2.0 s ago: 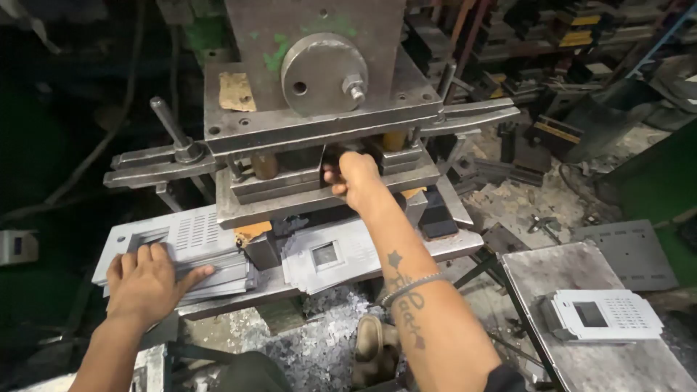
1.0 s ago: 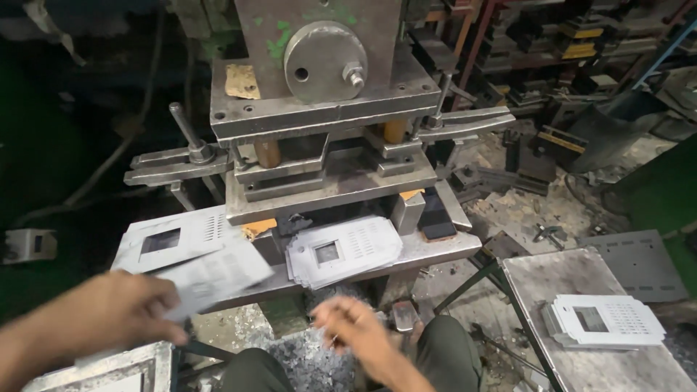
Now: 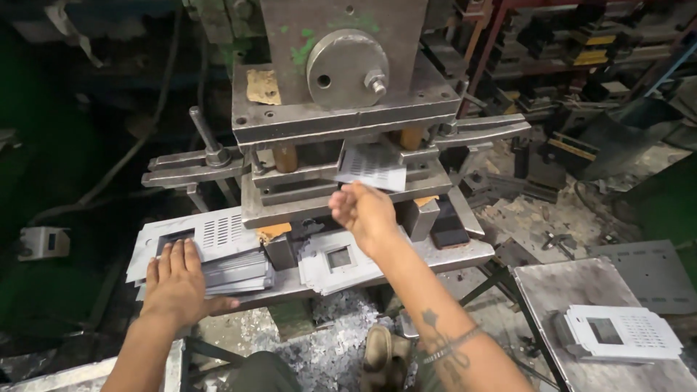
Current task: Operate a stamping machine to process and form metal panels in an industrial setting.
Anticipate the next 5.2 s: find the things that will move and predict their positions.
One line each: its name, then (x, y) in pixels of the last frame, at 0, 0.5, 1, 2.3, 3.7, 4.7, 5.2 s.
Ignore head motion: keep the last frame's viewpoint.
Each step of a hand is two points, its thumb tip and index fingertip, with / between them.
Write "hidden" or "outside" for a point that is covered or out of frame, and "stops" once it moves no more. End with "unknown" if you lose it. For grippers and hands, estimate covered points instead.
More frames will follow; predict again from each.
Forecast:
gray slotted metal panel: (368, 169) (369, 157) (368, 156) (358, 242) (351, 257) stops
gray slotted metal panel: (197, 238) (197, 238) (197, 238) (197, 238) (197, 238) (369, 157) (366, 158)
left hand: (239, 305)/(182, 239) (240, 307)/(180, 241) (243, 306)/(181, 242) (171, 285)/(184, 248) (245, 306)/(194, 233) stops
right hand: (356, 185)/(345, 191) (370, 168)/(362, 164) (354, 171)/(350, 173) (383, 261)/(378, 268) (354, 198)/(346, 201) (363, 174)/(357, 175) (362, 173)/(356, 173)

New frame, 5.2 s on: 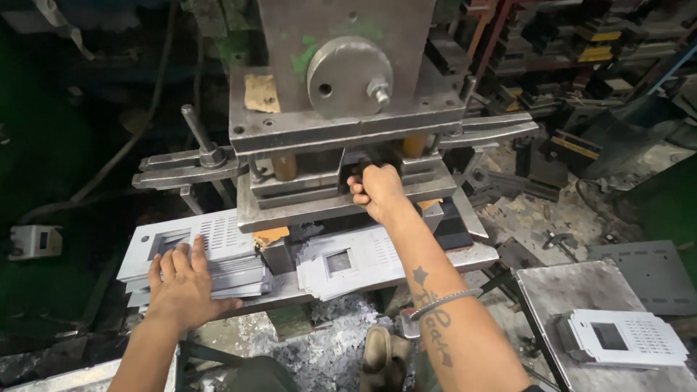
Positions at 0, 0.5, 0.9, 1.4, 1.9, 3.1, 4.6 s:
gray slotted metal panel: (368, 157) (372, 156) (365, 253) (359, 259) (359, 259) (359, 259) hidden
gray slotted metal panel: (190, 238) (190, 238) (190, 238) (189, 238) (276, 321) (372, 154) (363, 238)
left hand: (241, 308)/(192, 237) (194, 290)/(196, 233) (165, 275)/(180, 259) (170, 272)/(171, 250) (260, 389)/(259, 348) (234, 312)/(182, 240) (179, 272)/(187, 234)
right hand: (363, 172)/(357, 172) (367, 174)/(362, 170) (397, 278)/(392, 285) (384, 324)/(378, 338) (308, 343)/(301, 327) (370, 170)/(362, 168) (391, 263)/(385, 266)

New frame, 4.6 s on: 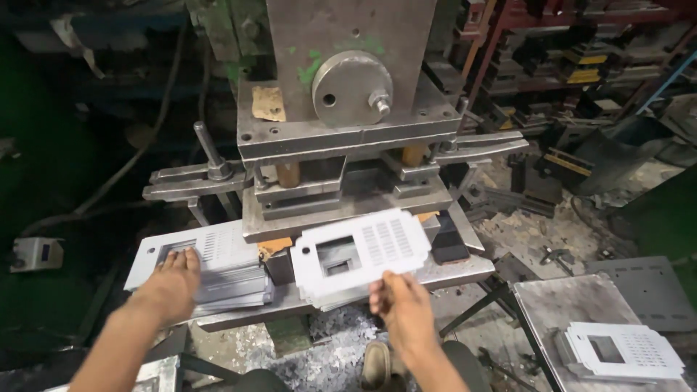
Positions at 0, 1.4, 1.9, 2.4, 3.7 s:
gray slotted metal panel: (360, 250) (354, 273) stops
gray slotted metal panel: (198, 250) (183, 277) (183, 272) (196, 269) (371, 173)
left hand: (181, 286)/(189, 249) (116, 307)/(122, 318) (127, 319)/(139, 325) (125, 323)/(141, 324) (122, 365)/(163, 352)

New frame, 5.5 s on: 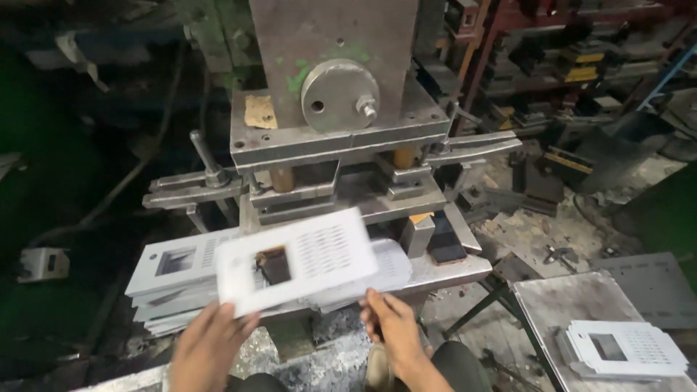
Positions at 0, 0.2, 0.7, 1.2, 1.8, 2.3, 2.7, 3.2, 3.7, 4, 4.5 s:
gray slotted metal panel: (296, 261) (348, 216) (366, 166) (361, 172) (366, 171) (363, 178) (367, 170) (361, 256) (358, 269) stops
gray slotted metal panel: (191, 258) (191, 258) (191, 258) (191, 258) (191, 258) (191, 258) (194, 264) (194, 268) (269, 305) (315, 281) (370, 261)
left hand: (223, 305)/(231, 300) (286, 244)/(295, 242) (229, 245)/(234, 243) (224, 308)/(187, 257) (202, 318)/(191, 251) (200, 324)/(191, 248) (204, 316)/(184, 263) (177, 302)/(174, 278) (249, 358)/(255, 321) (293, 302)/(297, 278) (306, 328)/(289, 265)
right hand: (373, 290)/(365, 305) (366, 248)/(352, 247) (355, 186)/(347, 192) (358, 191)/(352, 187) (355, 188)/(349, 189) (357, 192)/(348, 188) (362, 183)/(353, 182) (384, 279)/(381, 289) (327, 325)/(316, 322) (339, 279)/(329, 285) (379, 264)/(369, 265)

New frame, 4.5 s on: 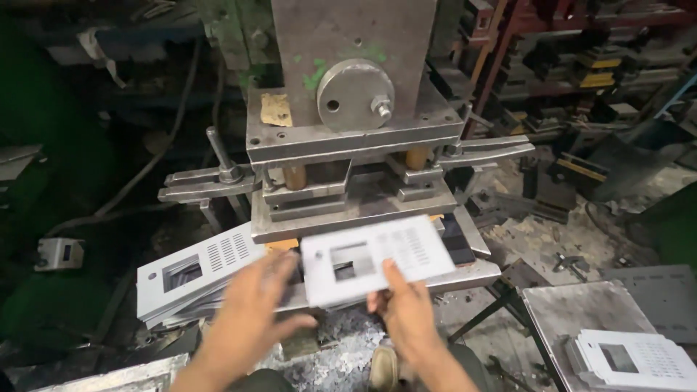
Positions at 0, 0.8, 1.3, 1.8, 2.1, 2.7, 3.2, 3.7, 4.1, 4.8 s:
gray slotted metal panel: (376, 258) (374, 169) (375, 173) (375, 170) (376, 177) (359, 233) (360, 268) stops
gray slotted metal panel: (200, 266) (200, 266) (200, 266) (200, 266) (200, 266) (200, 266) (205, 245) (198, 305) (334, 256) (377, 170)
left hand: (311, 321)/(296, 259) (239, 312)/(190, 257) (240, 310)/(193, 258) (242, 301)/(194, 262) (242, 294)/(194, 265) (208, 284)/(202, 268) (203, 274)/(198, 259) (194, 331)/(188, 317) (283, 318)/(279, 271) (247, 301)/(205, 252)
right hand: (385, 262)/(375, 263) (361, 185)/(353, 190) (366, 191)/(359, 190) (365, 185)/(359, 186) (369, 190)/(360, 186) (389, 255)/(385, 264) (378, 309)/(370, 323) (355, 342)/(346, 352) (368, 271)/(362, 265) (360, 187)/(353, 195)

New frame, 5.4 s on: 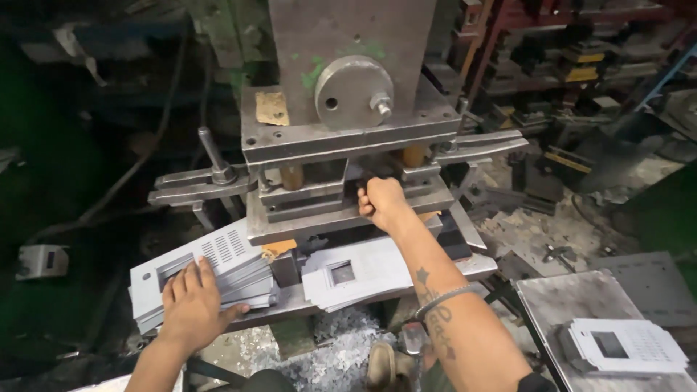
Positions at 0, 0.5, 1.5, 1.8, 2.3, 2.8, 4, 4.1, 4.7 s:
gray slotted metal panel: (371, 170) (371, 170) (362, 232) (358, 274) stops
gray slotted metal panel: (196, 261) (196, 261) (196, 261) (200, 268) (196, 310) (346, 302) (380, 181) (380, 180) (362, 198)
left hand: (247, 308)/(198, 260) (246, 307)/(200, 259) (237, 301)/(198, 255) (215, 297)/(198, 261) (185, 325)/(180, 299) (318, 347)/(308, 301) (258, 315)/(203, 257) stops
right hand: (368, 190)/(365, 187) (364, 188)/(359, 189) (388, 256)/(385, 261) (388, 309)/(383, 322) (393, 339)/(386, 349) (366, 310)/(357, 305) (377, 197)/(370, 198) (381, 190)/(374, 190) (384, 199)/(378, 205)

